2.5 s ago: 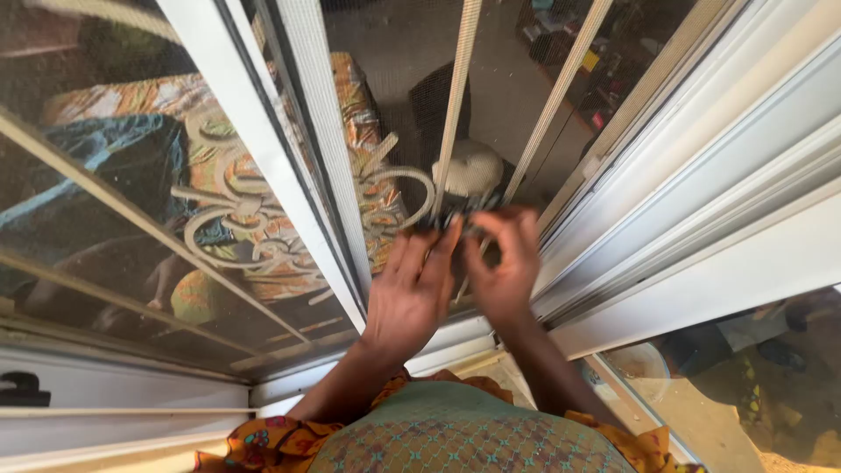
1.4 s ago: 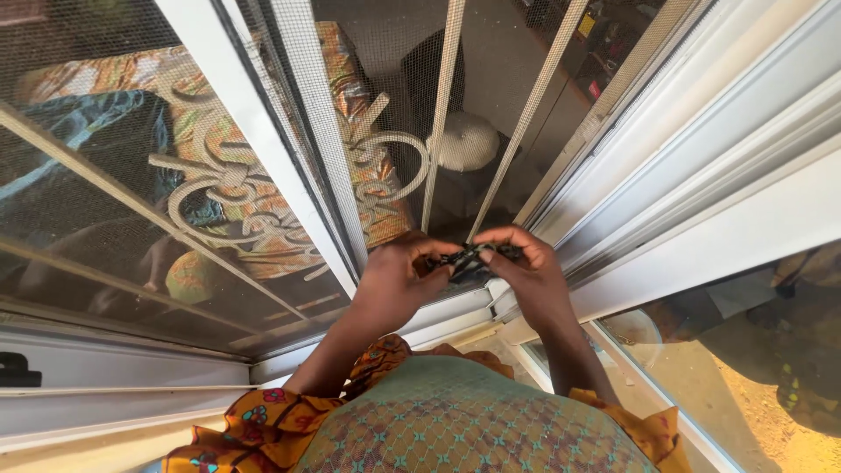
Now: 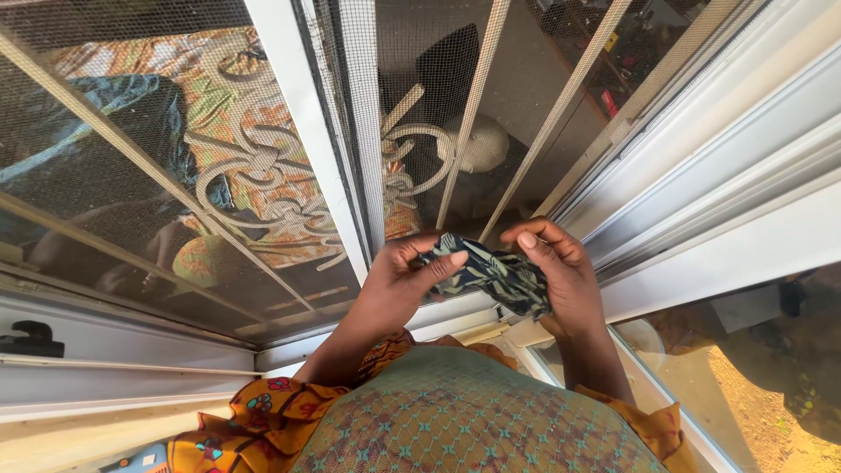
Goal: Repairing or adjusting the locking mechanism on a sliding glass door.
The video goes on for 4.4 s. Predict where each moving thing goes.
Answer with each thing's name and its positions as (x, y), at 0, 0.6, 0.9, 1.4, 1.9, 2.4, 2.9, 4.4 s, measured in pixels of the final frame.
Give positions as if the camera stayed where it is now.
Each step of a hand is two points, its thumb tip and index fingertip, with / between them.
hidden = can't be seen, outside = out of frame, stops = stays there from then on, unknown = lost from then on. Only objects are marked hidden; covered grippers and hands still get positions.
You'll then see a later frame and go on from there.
navy and cream patterned cloth: (486, 273) (469, 269) (479, 270) (460, 239) (415, 189) (385, 196) (398, 251) (436, 244)
left hand: (460, 259)/(467, 260) (439, 231)/(456, 256) (440, 231)/(458, 256) (461, 268)/(424, 205) (381, 218)/(383, 195) (359, 237)/(366, 209) (383, 288)/(391, 262) (436, 286)/(433, 256)
right hand: (527, 235)/(511, 239) (489, 293)/(488, 281) (508, 286)/(502, 270) (493, 264)/(498, 249) (460, 202)/(470, 194) (407, 205)/(410, 191) (414, 263)/(413, 252) (436, 267)/(443, 237)

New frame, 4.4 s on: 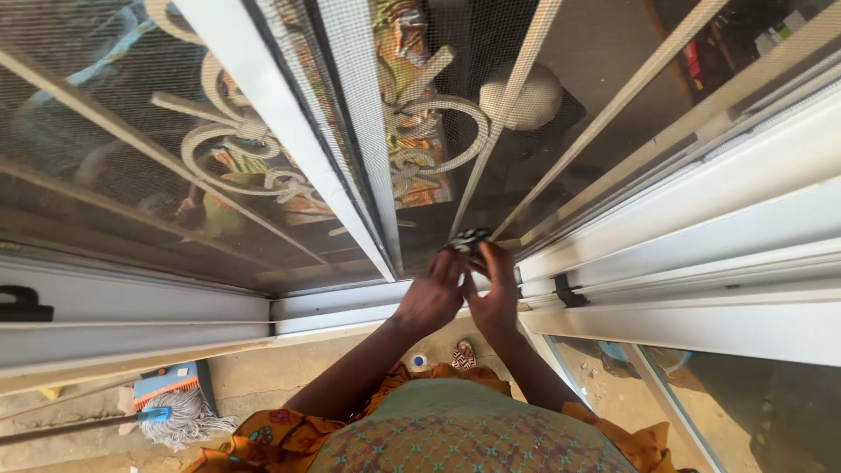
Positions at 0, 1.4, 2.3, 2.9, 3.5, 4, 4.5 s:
navy and cream patterned cloth: (469, 243) (424, 249) (464, 255) (475, 239) (553, 242) (545, 252) (543, 257)
left hand: (462, 288)/(462, 253) (445, 305)/(430, 257) (467, 306)/(468, 260) (477, 293)/(484, 250) (523, 290)/(533, 246) (516, 290)/(529, 251) (514, 279)/(533, 254)
right hand: (465, 270)/(479, 240) (439, 273)/(437, 242) (484, 282)/(484, 250) (495, 266)/(502, 237) (538, 269)/(570, 239) (530, 280)/(562, 244) (526, 278)/(549, 251)

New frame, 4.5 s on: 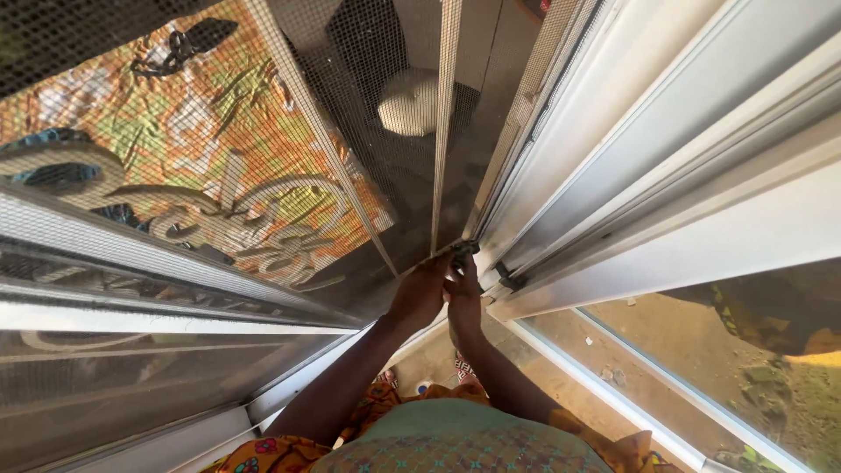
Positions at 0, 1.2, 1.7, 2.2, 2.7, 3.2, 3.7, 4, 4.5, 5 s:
navy and cream patterned cloth: (463, 252) (408, 267) (421, 275) (339, 306) (305, 313) (371, 297) (344, 301) (388, 267) (357, 281) (379, 264)
left hand: (442, 282)/(451, 253) (412, 300)/(414, 278) (411, 313)/(405, 272) (352, 347)/(327, 309) (321, 345)/(294, 313) (387, 320)/(382, 296) (349, 329)/(340, 302) (385, 299)/(378, 270) (358, 316)/(346, 283) (374, 305)/(368, 268)
right hand: (453, 277)/(468, 244) (413, 288)/(408, 263) (414, 284)/(419, 268) (348, 320)/(343, 298) (323, 321)/(312, 306) (380, 300)/(378, 286) (347, 315)/(347, 293) (388, 276)/(396, 260) (363, 297)/(360, 273) (372, 277)/(384, 257)

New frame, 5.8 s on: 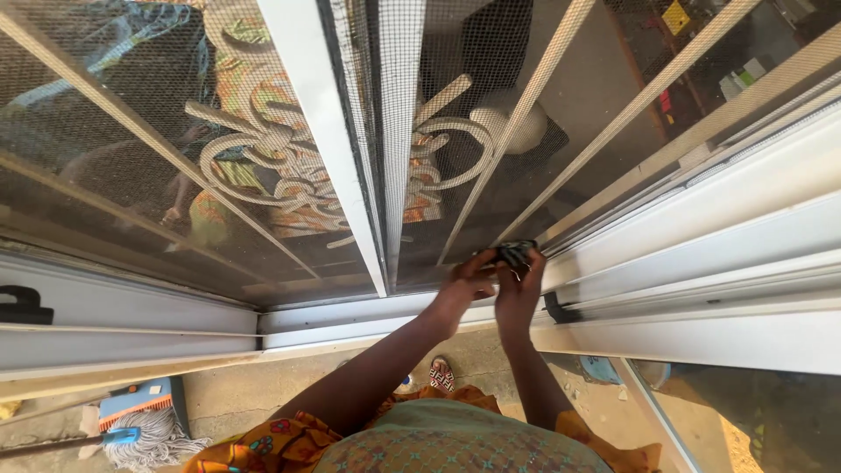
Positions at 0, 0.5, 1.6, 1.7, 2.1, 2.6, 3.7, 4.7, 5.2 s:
navy and cream patterned cloth: (514, 254) (497, 250) (542, 250) (526, 259) (561, 239) (515, 270) (429, 280) (381, 319) (344, 310)
left hand: (491, 288)/(497, 256) (478, 284)/(478, 251) (525, 292)/(526, 254) (513, 291)/(513, 262) (525, 276)/(526, 240) (487, 277)/(494, 269) (396, 312)/(380, 299) (349, 315)/(352, 283) (228, 299)/(235, 284)
right hand: (503, 264)/(522, 250) (493, 267)/(505, 245) (535, 265)/(551, 249) (522, 272)/(530, 261) (561, 256)/(572, 238) (518, 279)/(521, 273) (444, 306)/(460, 268) (421, 338)/(399, 285) (443, 290)/(429, 257)

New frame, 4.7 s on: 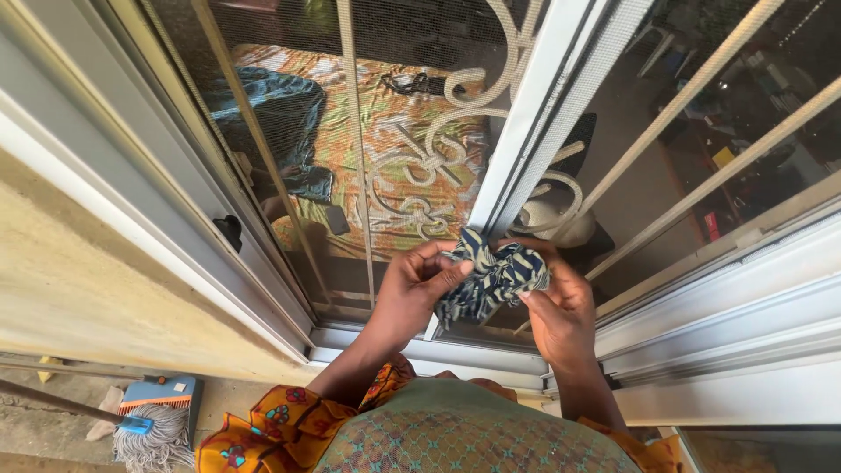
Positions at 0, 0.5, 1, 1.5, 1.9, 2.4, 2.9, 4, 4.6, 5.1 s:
navy and cream patterned cloth: (491, 276) (467, 261) (444, 199) (513, 67) (510, 112) (544, 23) (519, 113) (476, 116) (427, 113) (414, 79)
left hand: (467, 269)/(467, 251) (394, 232)/(393, 227) (374, 180)/(367, 163) (456, 118)/(459, 75) (464, 153)/(464, 132) (480, 78)/(502, 32) (477, 170)/(481, 156) (436, 119)/(432, 106) (392, 126)/(382, 122) (424, 160)/(422, 144)
right hand: (524, 292)/(515, 248) (544, 262)/(537, 235) (523, 209)/(539, 189) (471, 125)/(506, 56) (468, 170)/(500, 101) (471, 141)/(525, 21) (467, 176)/(504, 111) (455, 168)/(477, 100) (417, 172)/(420, 108) (417, 152)/(406, 94)

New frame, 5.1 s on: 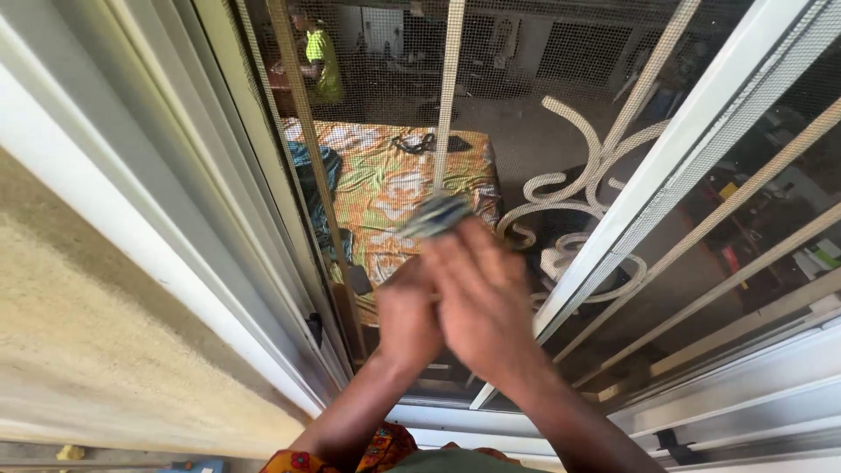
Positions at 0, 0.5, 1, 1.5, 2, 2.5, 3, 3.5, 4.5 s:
navy and cream patterned cloth: (438, 217) (536, 214) (517, 217) (438, 201) (526, 212) (389, 216) (405, 153) (405, 203) (336, 188)
left hand: (453, 285)/(450, 270) (482, 272)/(479, 253) (465, 269)/(462, 260) (424, 258)/(421, 251) (492, 262)/(479, 213) (381, 266)/(347, 224) (392, 232)/(361, 176) (387, 277)/(368, 219) (373, 285)/(322, 232)
right hand: (446, 283)/(432, 235) (485, 262)/(533, 202) (473, 259)/(508, 208) (424, 256)/(429, 210) (477, 264)/(529, 202) (391, 275)/(385, 224) (430, 229)/(419, 176) (417, 251)/(414, 201) (337, 240)/(317, 197)

